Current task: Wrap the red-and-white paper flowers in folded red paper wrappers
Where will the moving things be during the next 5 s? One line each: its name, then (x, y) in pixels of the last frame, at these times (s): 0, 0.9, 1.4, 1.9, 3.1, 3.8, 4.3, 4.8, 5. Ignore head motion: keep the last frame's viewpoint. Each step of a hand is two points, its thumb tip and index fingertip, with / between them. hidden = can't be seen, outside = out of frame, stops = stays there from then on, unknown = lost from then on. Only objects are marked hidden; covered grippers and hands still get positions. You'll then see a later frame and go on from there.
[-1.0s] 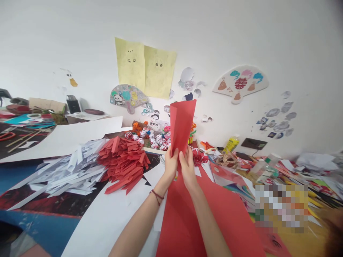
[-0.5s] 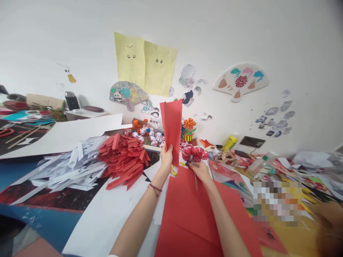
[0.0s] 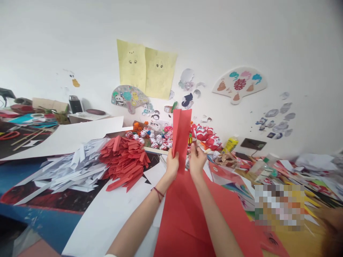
folded red paper wrapper: (181, 137) (183, 129) (181, 124) (182, 125) (177, 128) (187, 134) (186, 141) stops
red-and-white paper flower bouquet: (204, 138) (196, 137) (194, 139) (193, 140) hidden (202, 135) (204, 134) (207, 136) (207, 137)
left hand: (180, 152)/(178, 147) (188, 155)/(183, 143) (181, 153)/(182, 145) (181, 153)/(182, 146) (188, 161)/(184, 147) (190, 161)/(181, 142) (188, 152)/(187, 150) stops
right hand: (194, 144)/(190, 152) (187, 144)/(184, 143) unknown

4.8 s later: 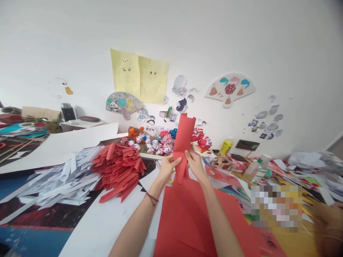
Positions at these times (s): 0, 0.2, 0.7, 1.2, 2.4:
folded red paper wrapper: (183, 146) (183, 147) (187, 142) (184, 142) (176, 153)
red-and-white paper flower bouquet: (201, 141) (201, 142) (204, 145) (203, 142) (189, 146)
right hand: (185, 150)/(187, 159) (186, 150)/(185, 158) (181, 151)/(183, 158) (183, 151)/(187, 162) (183, 161)/(184, 168)

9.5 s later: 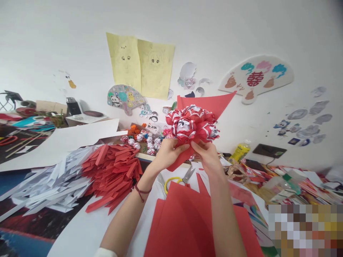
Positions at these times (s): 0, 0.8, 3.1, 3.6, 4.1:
folded red paper wrapper: (201, 109) (196, 107) (188, 138) (189, 136) (191, 138)
red-and-white paper flower bouquet: (192, 126) (195, 128) (209, 138) stops
left hand: (190, 144)/(179, 151) (180, 140)/(179, 147) (189, 156)/(188, 136) (193, 161)/(192, 135) (195, 163)/(193, 137)
right hand: (191, 141)/(191, 140) (186, 141)/(188, 148) (195, 143)/(193, 142) (200, 152)/(192, 144) (202, 151)/(193, 142)

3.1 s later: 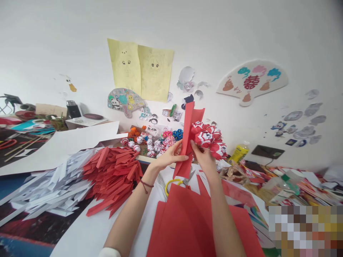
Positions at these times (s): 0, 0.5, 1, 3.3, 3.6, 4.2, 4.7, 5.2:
folded red paper wrapper: (188, 140) (189, 138) (191, 140) (173, 126) (171, 127) (168, 130) (167, 160) (169, 205)
red-and-white paper flower bouquet: (208, 140) (206, 142) (207, 141) (185, 145) (187, 145) (191, 145) (185, 170) (193, 182)
left hand: (189, 158)/(188, 138) (193, 163)/(192, 137) (195, 165)/(193, 139) unknown
right hand: (194, 145)/(193, 144) (200, 154)/(192, 146) (202, 152)/(193, 144) (182, 152)/(180, 147) unknown

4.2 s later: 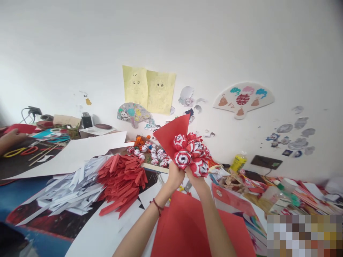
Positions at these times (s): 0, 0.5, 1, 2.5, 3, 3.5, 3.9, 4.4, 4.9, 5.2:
folded red paper wrapper: (171, 139) (170, 166) (172, 206) (169, 192) (167, 198) (177, 191) (154, 164) (145, 156) (146, 159) (146, 159)
red-and-white paper flower bouquet: (192, 153) (186, 174) (193, 186) (217, 201) (217, 201) (217, 201) (217, 201) (217, 201) (219, 200) (244, 211)
red paper sheet: (197, 226) (197, 226) (197, 226) (197, 226) (197, 226) (197, 226) (197, 226) (197, 226) (201, 244) (205, 255)
left hand: (184, 163)/(186, 164) (179, 196)/(177, 205) (178, 206)/(181, 208) (170, 221)/(175, 207) (158, 215)/(153, 198) (157, 214)/(160, 214) (136, 173)/(137, 173) (129, 153)/(127, 146) outside/(196, 256) outside
right hand: (185, 166)/(182, 164) (174, 189)/(172, 195) (183, 196)/(183, 206) (216, 229)/(216, 229) outside/(208, 248) (180, 208)/(174, 207) (186, 211)/(183, 207) (217, 242)/(222, 244) (215, 222)/(215, 231) (243, 240)/(241, 243)

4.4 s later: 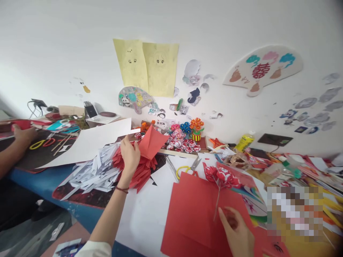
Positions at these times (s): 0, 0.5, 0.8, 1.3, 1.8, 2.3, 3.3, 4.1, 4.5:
red-and-white paper flower bouquet: (222, 178) (223, 177) (246, 186) (240, 187) (219, 177) stops
red paper sheet: (201, 209) (205, 210) (209, 218) (191, 170) (174, 196) (180, 193) stops
left hand: (137, 143)/(133, 135) (203, 245)/(202, 219) (195, 230)/(192, 230) (158, 173)/(158, 175) (151, 195)/(152, 191) (166, 200)/(168, 188) (166, 197)/(169, 200) (167, 182)/(169, 171) (173, 172)/(169, 161)
right hand: (220, 210)/(224, 210) (219, 196)/(218, 201) (243, 209)/(240, 210) (235, 205)/(232, 206) (223, 198)/(224, 200) (180, 199)/(177, 185) (173, 197)/(176, 197) (170, 200)/(175, 199) (171, 200)/(175, 199)

